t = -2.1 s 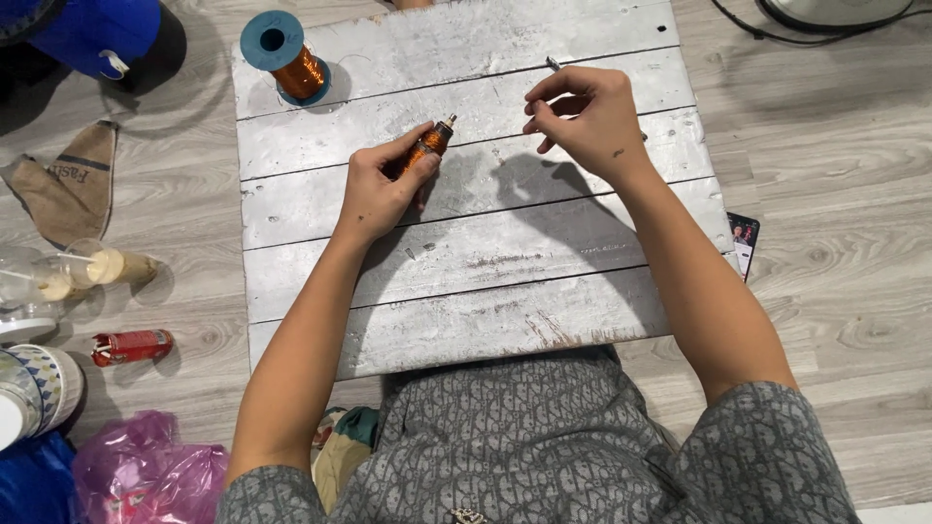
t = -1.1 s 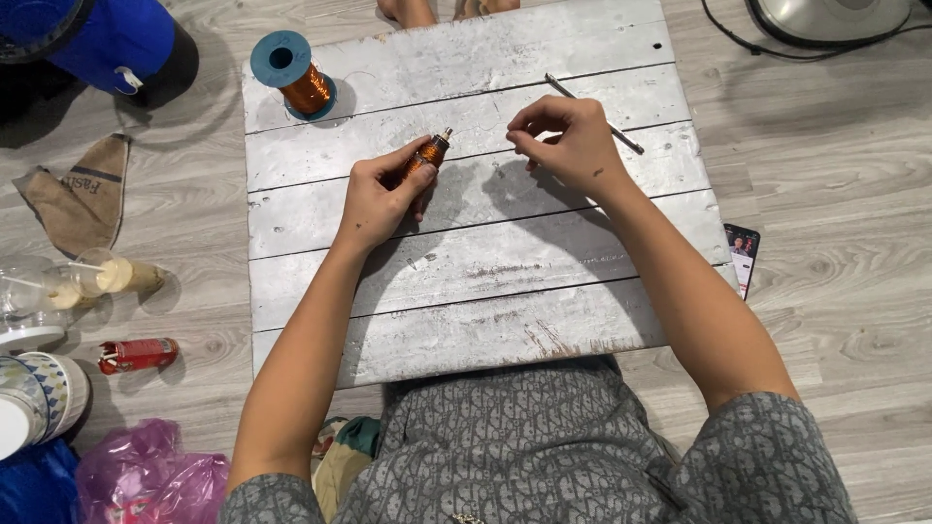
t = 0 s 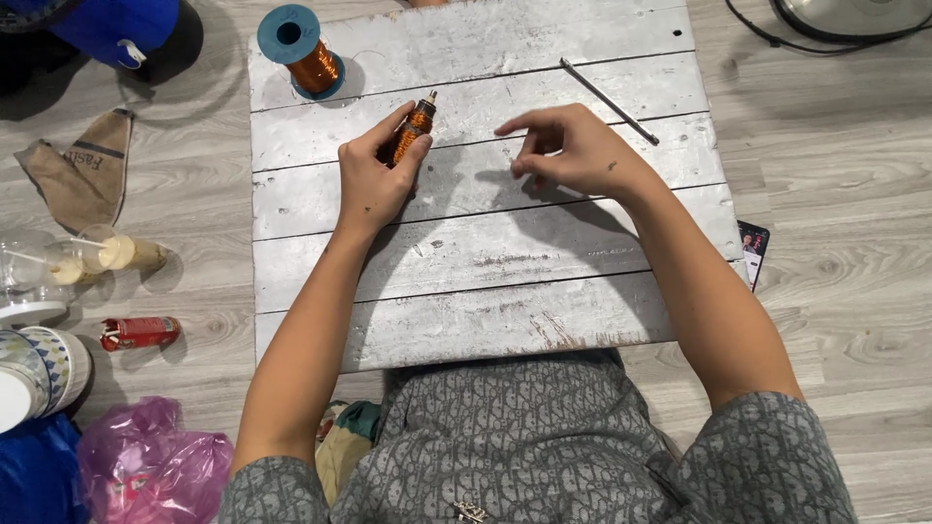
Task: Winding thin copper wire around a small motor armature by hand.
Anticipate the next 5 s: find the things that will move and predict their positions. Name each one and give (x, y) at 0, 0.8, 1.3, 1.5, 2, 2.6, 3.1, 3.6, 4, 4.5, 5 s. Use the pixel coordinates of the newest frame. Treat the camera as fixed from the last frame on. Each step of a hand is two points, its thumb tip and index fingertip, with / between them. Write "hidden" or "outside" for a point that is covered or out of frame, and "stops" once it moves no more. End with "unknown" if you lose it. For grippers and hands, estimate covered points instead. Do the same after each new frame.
copper-wound motor armature: (412, 134) (405, 126) (401, 125) (399, 124) (434, 148) (452, 169) (465, 219) (454, 188) (470, 182) (470, 187) (474, 190)
left hand: (427, 138)/(412, 101) (407, 127)/(408, 99) (404, 125)/(403, 98) (401, 124)/(402, 96) (452, 162)/(442, 119) (461, 182)/(467, 143) (472, 242)/(491, 205) (475, 206)/(480, 177) (480, 197)/(490, 167) (484, 200)/(489, 172) (484, 206)/(489, 175)
right hand: (518, 172)/(499, 140) (507, 165)/(500, 160) (514, 157)/(509, 149) (508, 162)/(506, 148) (485, 158)/(487, 139) (484, 178)/(482, 182) (494, 187)/(494, 182) (485, 180)/(484, 172) (516, 148)/(506, 132) (510, 160)/(499, 149) (512, 156)/(518, 150)

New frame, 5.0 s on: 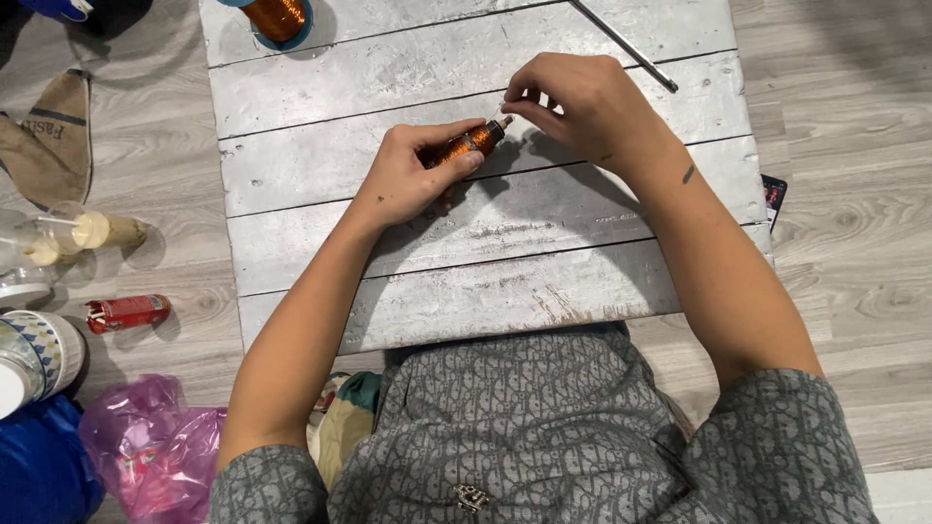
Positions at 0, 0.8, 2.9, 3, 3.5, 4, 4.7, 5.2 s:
copper-wound motor armature: (466, 146) (453, 133) (442, 147) (442, 146) (482, 121) (475, 117) (458, 126) (462, 130)
left hand: (478, 164)/(483, 126) (469, 151)/(469, 99) unknown
right hand: (508, 104)/(515, 96) (500, 127)/(484, 66) (463, 149)/(457, 115) (463, 148)/(458, 116) (471, 135)/(470, 113) (475, 129)/(464, 99) (491, 134)/(464, 85) (506, 114)/(500, 104)

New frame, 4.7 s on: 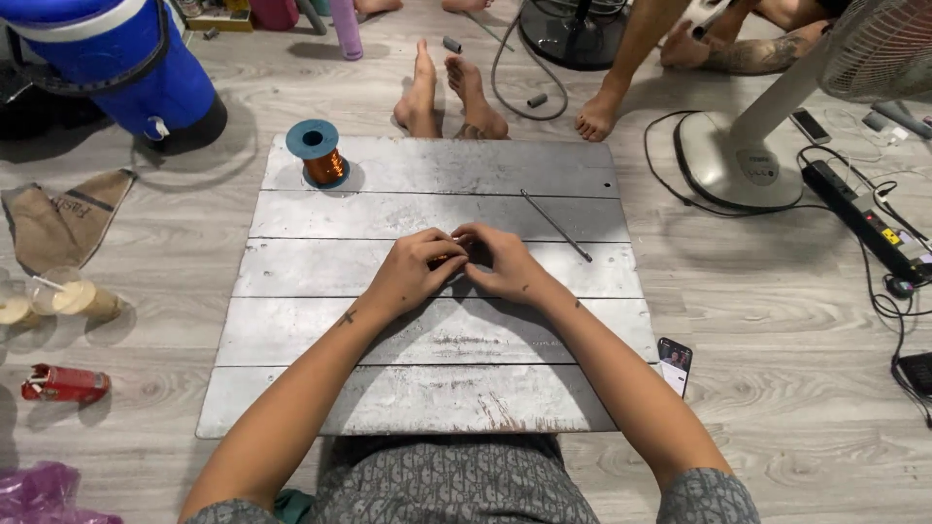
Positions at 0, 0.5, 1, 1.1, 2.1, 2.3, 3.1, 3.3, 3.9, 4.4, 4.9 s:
right hand: (466, 269)/(452, 233) (478, 258)/(475, 250) (482, 259)/(479, 253) (481, 259)/(478, 253) (481, 257)/(474, 251) (481, 261)/(474, 253) (483, 257)/(480, 254) (482, 258)/(480, 255) (480, 258)/(481, 257) stops

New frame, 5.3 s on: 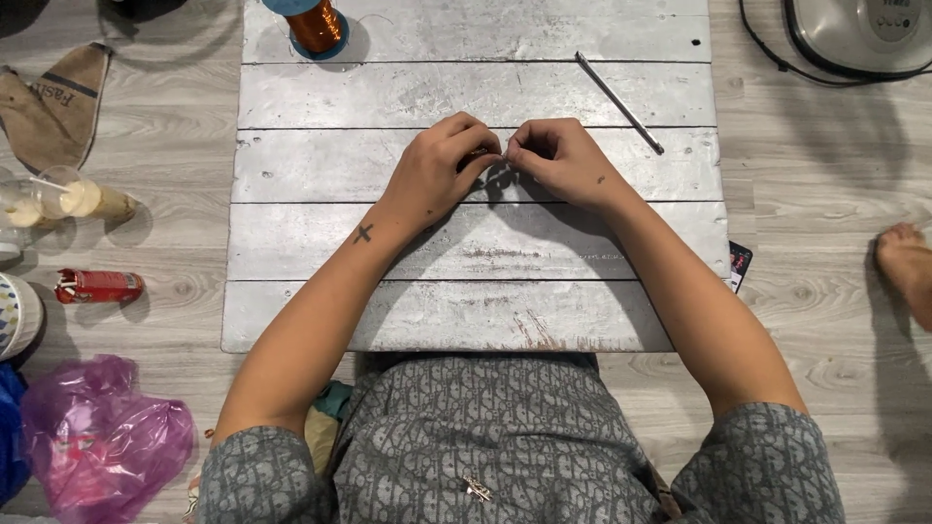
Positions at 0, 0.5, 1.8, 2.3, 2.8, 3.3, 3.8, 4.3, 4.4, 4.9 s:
right hand: (509, 154)/(509, 163) (520, 155)/(515, 147) (518, 162)/(515, 149) (516, 167)/(511, 138) (517, 167)/(510, 127) (523, 173)/(515, 125) (532, 171)/(526, 125) (527, 167)/(524, 149) (528, 168)/(523, 151) (539, 153)/(533, 147)

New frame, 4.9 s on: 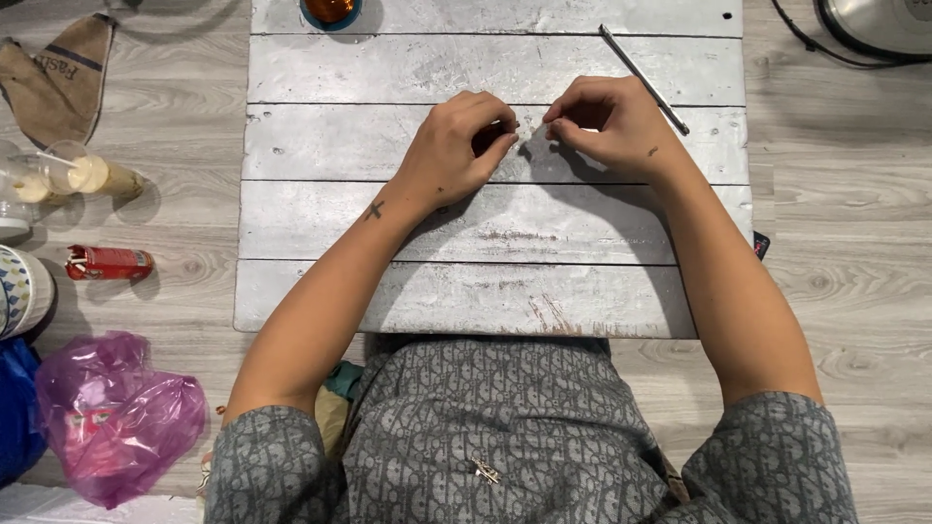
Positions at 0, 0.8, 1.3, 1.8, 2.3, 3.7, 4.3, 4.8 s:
right hand: (556, 132)/(550, 126) (554, 138)/(545, 132) (538, 132)/(540, 126) (531, 156)/(530, 147) (550, 126)/(551, 124) (528, 139)/(532, 138) (533, 136)/(527, 143) (548, 126)/(533, 121)

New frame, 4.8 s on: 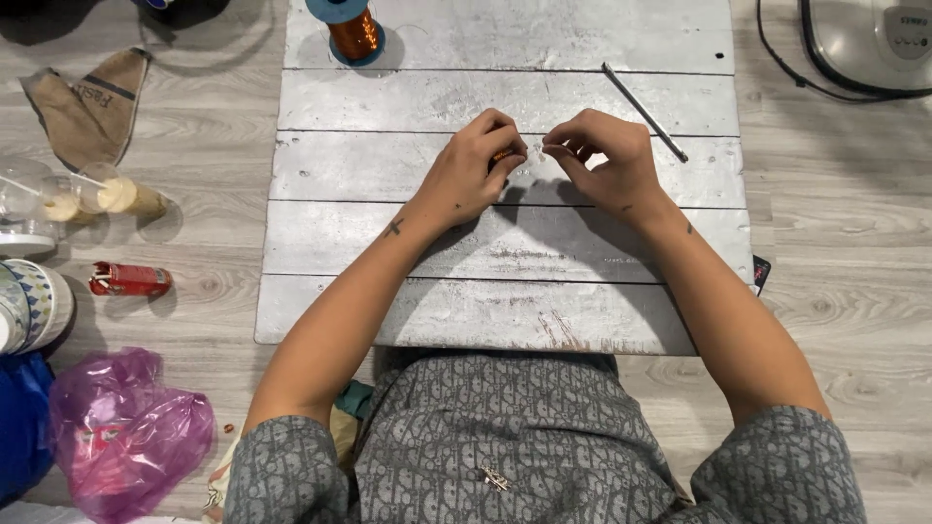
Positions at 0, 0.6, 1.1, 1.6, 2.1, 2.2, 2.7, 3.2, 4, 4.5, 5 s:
copper-wound motor armature: (499, 157) (495, 165) (495, 161) (494, 162) (493, 163) (494, 162) (487, 168) (501, 137) (535, 184) (518, 161) (513, 169)
left hand: (518, 164)/(526, 146) (502, 184)/(503, 134) (497, 180)/(491, 149) (497, 185)/(484, 149) (497, 179)/(482, 156) (495, 181)/(478, 158) (477, 194)/(467, 156) (501, 161)/(489, 117) (514, 207)/(530, 160) (515, 186)/(516, 139) (525, 182)/(525, 172)
right hand: (555, 152)/(542, 146) (557, 158)/(541, 152) (520, 198)/(524, 191) (520, 190)/(522, 188) (523, 191)/(520, 185) (524, 191)/(519, 184) (524, 191)/(517, 184) (533, 172)/(522, 175) (555, 152)/(556, 150) (549, 152)/(555, 155) (551, 156)/(558, 160)

